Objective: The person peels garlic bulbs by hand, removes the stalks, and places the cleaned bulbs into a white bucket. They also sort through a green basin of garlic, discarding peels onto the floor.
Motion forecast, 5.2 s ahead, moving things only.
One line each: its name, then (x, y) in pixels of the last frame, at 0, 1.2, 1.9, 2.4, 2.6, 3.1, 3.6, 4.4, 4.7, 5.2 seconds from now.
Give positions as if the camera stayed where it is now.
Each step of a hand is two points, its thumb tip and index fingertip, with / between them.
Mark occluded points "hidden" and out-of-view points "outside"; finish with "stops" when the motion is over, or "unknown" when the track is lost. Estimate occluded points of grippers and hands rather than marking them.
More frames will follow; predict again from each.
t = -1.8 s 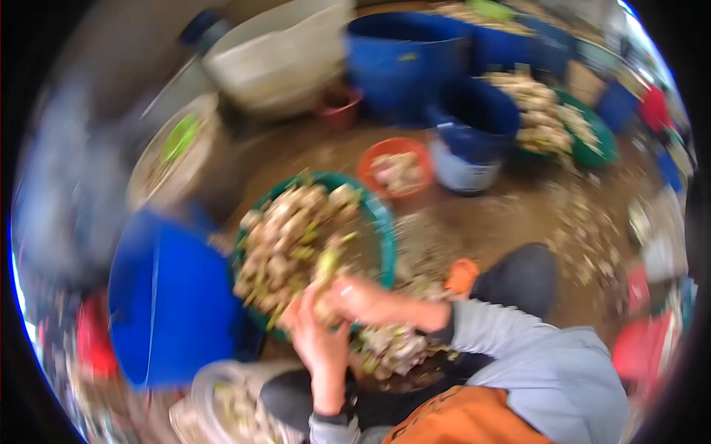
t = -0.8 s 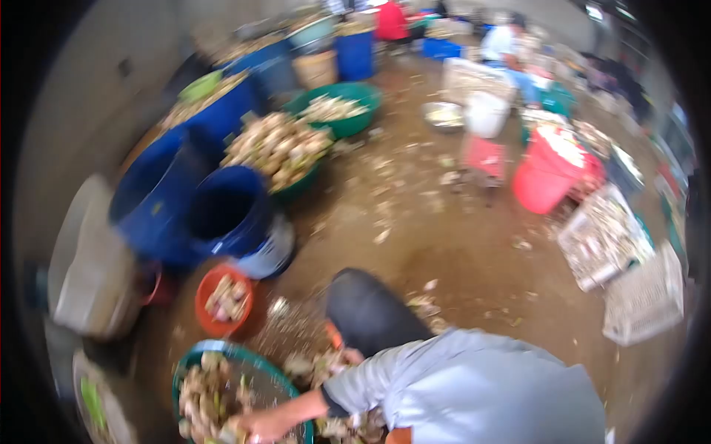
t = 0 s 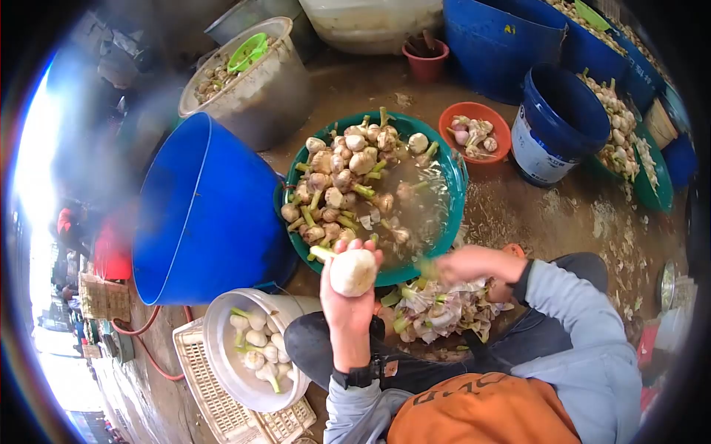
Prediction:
garlic bulb with green stalk: hidden (409, 251) (390, 262) (387, 262) (361, 264) (154, 200) hidden hidden hidden hidden
garlic bulb with green stalk: hidden hidden (405, 196) (405, 196) (405, 196) (411, 186) (376, 215) (374, 233) (348, 233) (380, 245)
strip of garlic peel: hidden hidden hidden (422, 219) (420, 245) hidden hidden hidden hidden hidden
strip of garlic peel: hidden hidden hidden hidden hidden hidden hidden hidden (410, 213) (418, 200)
left hand: (319, 263)/(335, 247) (417, 267)/(395, 228) (389, 259)/(370, 236) (372, 258)/(372, 246) (343, 251)/(347, 241) (293, 215)/(307, 198) (383, 232)/(364, 190) (374, 235)/(357, 199) (361, 233)/(350, 206) (360, 234)/(367, 218)
right hand: (448, 262)/(447, 265) (416, 244)/(420, 242) (404, 255)/(400, 256) (422, 212)/(408, 219) (426, 207)/(426, 217) (418, 176)/(416, 173) (392, 198)/(385, 194) (387, 216)/(378, 220) (386, 227)/(375, 228) (413, 189)/(402, 210)

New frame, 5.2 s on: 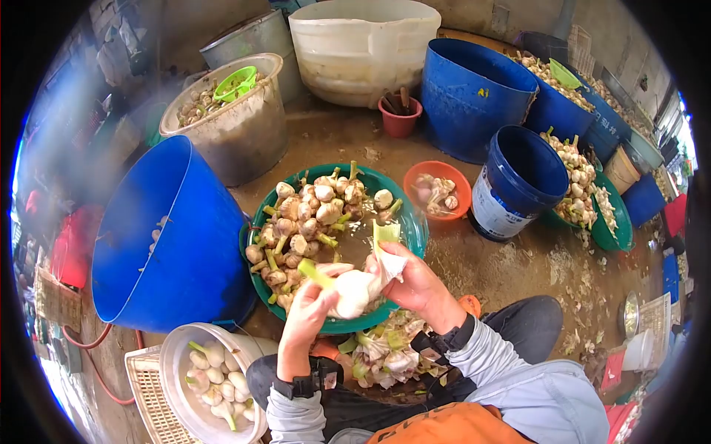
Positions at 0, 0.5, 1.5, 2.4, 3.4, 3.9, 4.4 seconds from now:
garlic bulb with green stalk: (349, 293) (317, 283) hidden hidden hidden hidden hidden
garlic bulb with green stalk: hidden hidden (329, 267) (355, 283) (340, 278) (340, 288) (325, 287)
left hand: (333, 281)/(339, 267) (293, 266)/(307, 255) (343, 284)/(319, 245) (370, 294)/(350, 263) (357, 284)/(326, 253) (355, 283)/(331, 264) (304, 273)/(312, 257)
right hand: (383, 244)/(373, 262) (355, 313)/(353, 307) (342, 261)/(330, 253) (368, 266)/(359, 262) (364, 269)/(355, 262) (360, 268)/(346, 259) (379, 243)/(369, 254)

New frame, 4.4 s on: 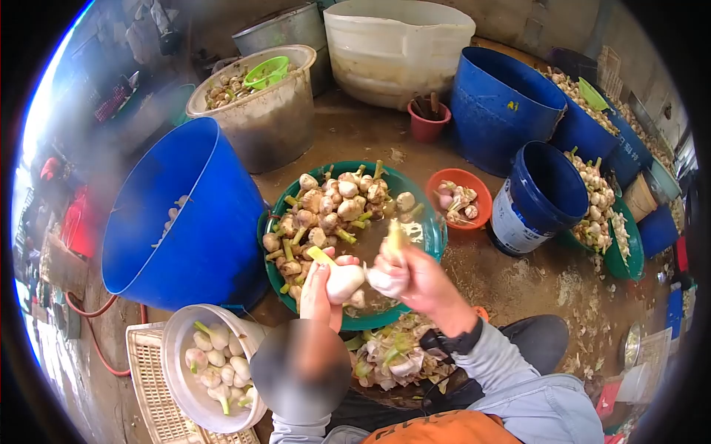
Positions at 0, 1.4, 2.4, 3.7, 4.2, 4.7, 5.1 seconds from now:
garlic bulb with green stalk: hidden (368, 263) (367, 277) (318, 270) (209, 162) hidden hidden
garlic bulb with green stalk: hidden hidden hidden hidden hidden (388, 254) (371, 261)
left hand: (324, 267)/(333, 251) (375, 279)/(351, 244) (361, 280)/(347, 260) (299, 259)/(310, 248) (210, 172)/(183, 162) (381, 277)/(374, 255) (386, 278)/(370, 242)
right hand: (403, 244)/(393, 254) (381, 246)/(366, 238) (385, 264)/(379, 250) (386, 315)/(384, 312) (392, 281)/(392, 280) (396, 250)/(397, 249) (384, 252)/(375, 250)

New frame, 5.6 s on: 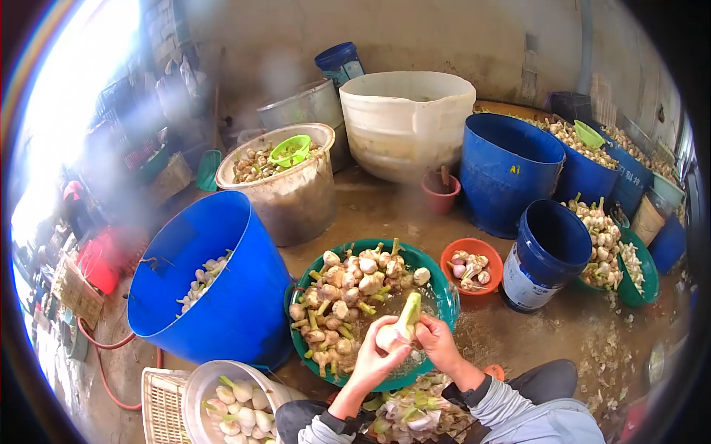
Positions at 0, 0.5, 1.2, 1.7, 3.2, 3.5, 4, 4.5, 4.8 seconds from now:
garlic bulb with green stalk: (392, 337) (380, 336) (392, 337) (356, 336) hidden hidden hidden hidden hidden
garlic bulb with green stalk: (421, 275) (421, 275) (421, 275) (421, 275) hidden (403, 326) (394, 337) (390, 342) (378, 342)
left hand: (409, 348)/(393, 317) (396, 341)/(370, 312) (381, 331)/(382, 318) (339, 323)/(354, 316) (275, 362)/(259, 344) (345, 335)/(350, 324) (404, 351)/(390, 318) (390, 351)/(380, 316) (381, 342)/(372, 318)
right hand: (413, 325)/(402, 324) (398, 325)/(390, 329) (427, 306)/(414, 309) (404, 362)/(400, 358) (417, 285)/(418, 282) (403, 331)/(396, 320) (403, 327)/(394, 321) (408, 327)/(397, 328) (401, 333)/(396, 330)

